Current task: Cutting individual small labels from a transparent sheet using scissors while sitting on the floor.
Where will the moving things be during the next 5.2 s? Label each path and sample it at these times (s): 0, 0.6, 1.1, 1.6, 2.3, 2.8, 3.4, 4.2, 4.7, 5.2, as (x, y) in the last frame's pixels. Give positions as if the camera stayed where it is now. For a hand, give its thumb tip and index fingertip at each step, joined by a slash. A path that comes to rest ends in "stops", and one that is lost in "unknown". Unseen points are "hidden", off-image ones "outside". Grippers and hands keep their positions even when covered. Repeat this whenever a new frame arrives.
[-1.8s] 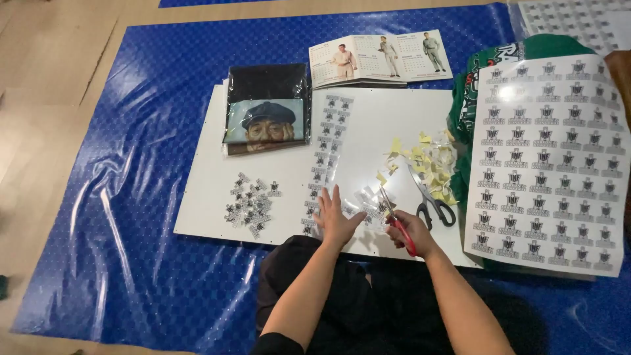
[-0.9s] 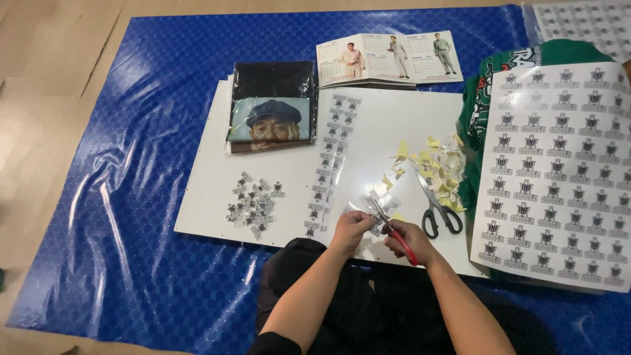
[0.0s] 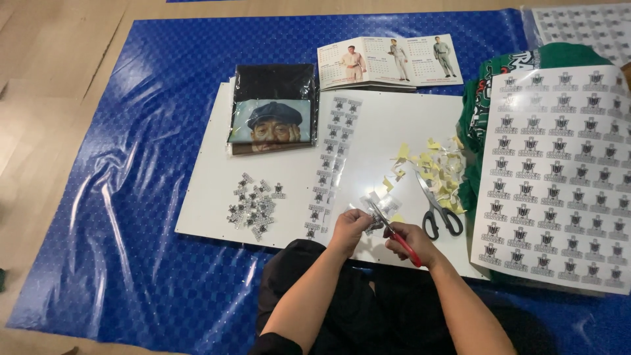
left hand: (372, 219)/(372, 219) (371, 220)/(368, 222) (373, 221)/(370, 223) (379, 224)/(376, 227) (374, 227)/(375, 229) (376, 227)/(376, 228) (375, 226)/(375, 228) (376, 227)/(376, 230) (378, 228)/(377, 231) (382, 228)/(378, 230)

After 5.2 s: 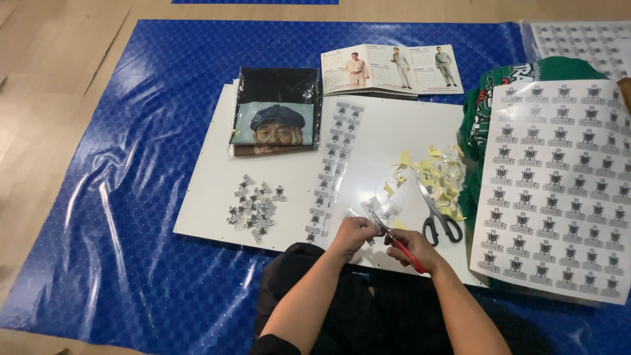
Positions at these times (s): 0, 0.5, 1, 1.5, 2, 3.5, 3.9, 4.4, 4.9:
red-handled scissors: (394, 242) (396, 239) (394, 238) (390, 236) (394, 244) (396, 225) (396, 224) stops
small transparent printed label: (380, 230) (373, 224) (369, 222) (372, 221) (369, 224) stops
right hand: (386, 252)/(389, 247) (386, 250)/(390, 246) (386, 244)/(387, 245) (391, 235)/(383, 252) (383, 257)/(390, 240) (381, 235)/(387, 221) stops

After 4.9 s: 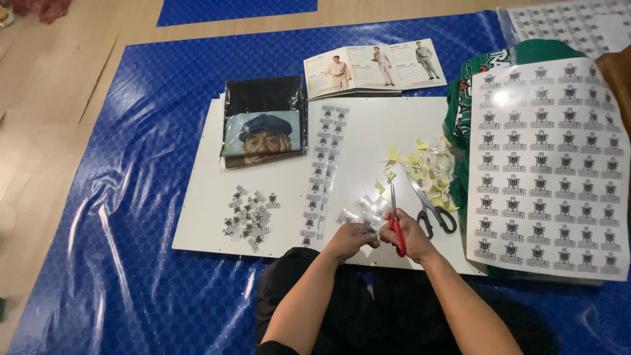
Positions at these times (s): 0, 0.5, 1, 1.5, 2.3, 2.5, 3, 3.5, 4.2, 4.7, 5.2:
left hand: (374, 237)/(375, 241) (372, 229)/(369, 232) (374, 229)/(370, 234) (370, 224)/(368, 230) (367, 226)/(371, 230) (368, 226)/(369, 230) (365, 226)/(366, 233) (273, 202)/(288, 199) (370, 233)/(362, 215) (370, 237)/(363, 223) (375, 230)/(368, 217)
right hand: (379, 232)/(385, 219) (385, 227)/(389, 214) (380, 227)/(384, 217) (379, 226)/(388, 214) (383, 225)/(391, 214) (383, 228)/(389, 214) (384, 225)/(393, 213) (397, 230)/(396, 217) (393, 223)/(395, 212) (383, 223)/(391, 211) (387, 225)/(394, 205)

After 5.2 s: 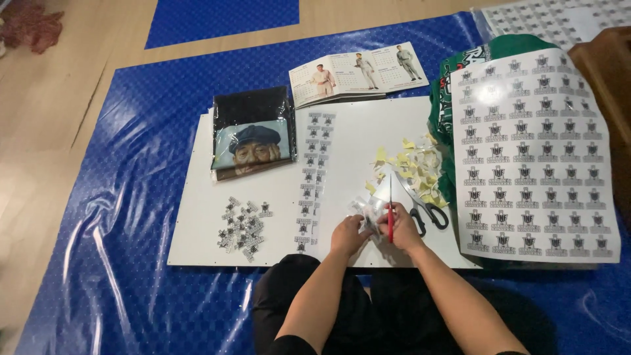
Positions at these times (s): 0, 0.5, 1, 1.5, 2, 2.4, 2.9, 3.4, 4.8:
red-handled scissors: (390, 210) (409, 203) (392, 213) (401, 210) (399, 211) (400, 211) (405, 208) (412, 204) (388, 216)
small transparent printed label: (371, 224) (377, 216) (372, 221) (381, 213) (381, 212) (381, 213) (383, 214) (390, 220) (376, 221)
left hand: (370, 233)/(362, 220) (360, 225)/(363, 217) (358, 212)/(365, 216) (369, 218)/(371, 215) (371, 224)/(369, 215) (376, 227)/(372, 218) (373, 225)/(375, 225) (379, 233)/(381, 232) (361, 233)/(360, 230)
right hand: (381, 227)/(387, 207) (392, 214)/(404, 196) (380, 231)/(389, 207) (386, 220)/(395, 203) (386, 221)/(396, 204) (387, 223)/(396, 202) (393, 217)/(402, 199) (397, 212)/(408, 195) (392, 231)/(392, 216)

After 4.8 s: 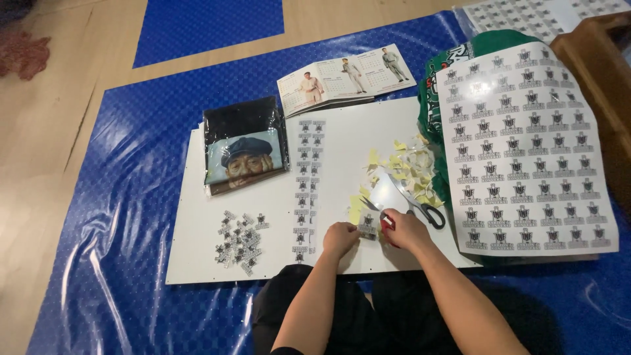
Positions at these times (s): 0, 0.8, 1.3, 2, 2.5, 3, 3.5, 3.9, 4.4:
red-handled scissors: (381, 215) (382, 230) (379, 228) (378, 235) (381, 242) (380, 253) (383, 247) (369, 263) (387, 250)
small transparent printed label: (367, 235) (367, 235) (367, 235) (353, 235) (344, 222) (349, 231) (339, 240) (341, 240) (344, 237)
left hand: (356, 234)/(354, 231) (351, 244)/(340, 230) (346, 243)/(339, 225) (347, 244)/(343, 232) (349, 227)/(348, 228) (348, 235)/(347, 240) (342, 246)/(345, 250) (343, 245)/(346, 247) (345, 246)/(343, 241)
right hand: (385, 230)/(384, 215) (395, 238)/(388, 226) (392, 238)/(383, 227) (392, 243)/(383, 235) (389, 250)/(384, 238) (379, 263)/(376, 247) (383, 264)/(386, 241) (374, 277)/(372, 255) (380, 268)/(386, 243)

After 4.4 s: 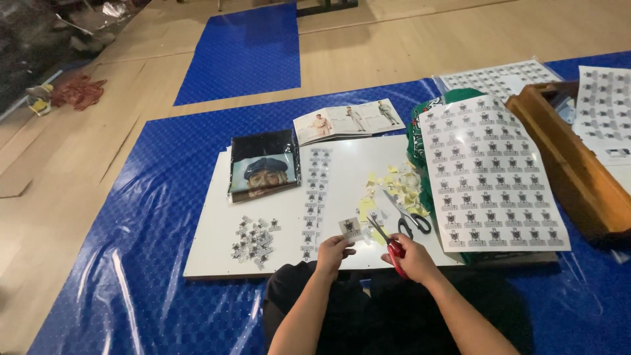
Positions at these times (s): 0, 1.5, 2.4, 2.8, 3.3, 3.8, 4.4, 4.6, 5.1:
red-handled scissors: (388, 244) (378, 253) (382, 253) (380, 256) (384, 249) (380, 251) (377, 256) stops
left hand: (349, 242)/(348, 239) (336, 231)/(335, 228) (339, 232)/(340, 230) (343, 235)/(341, 231) (346, 232)/(344, 237) (357, 240)/(354, 247) (340, 231)/(343, 232) stops
right hand: (381, 259)/(388, 238) (375, 265)/(376, 249) (372, 260)/(377, 249) (370, 263)/(373, 252) (374, 256)/(375, 246) (369, 255)/(368, 247) (365, 260)/(368, 253) stops

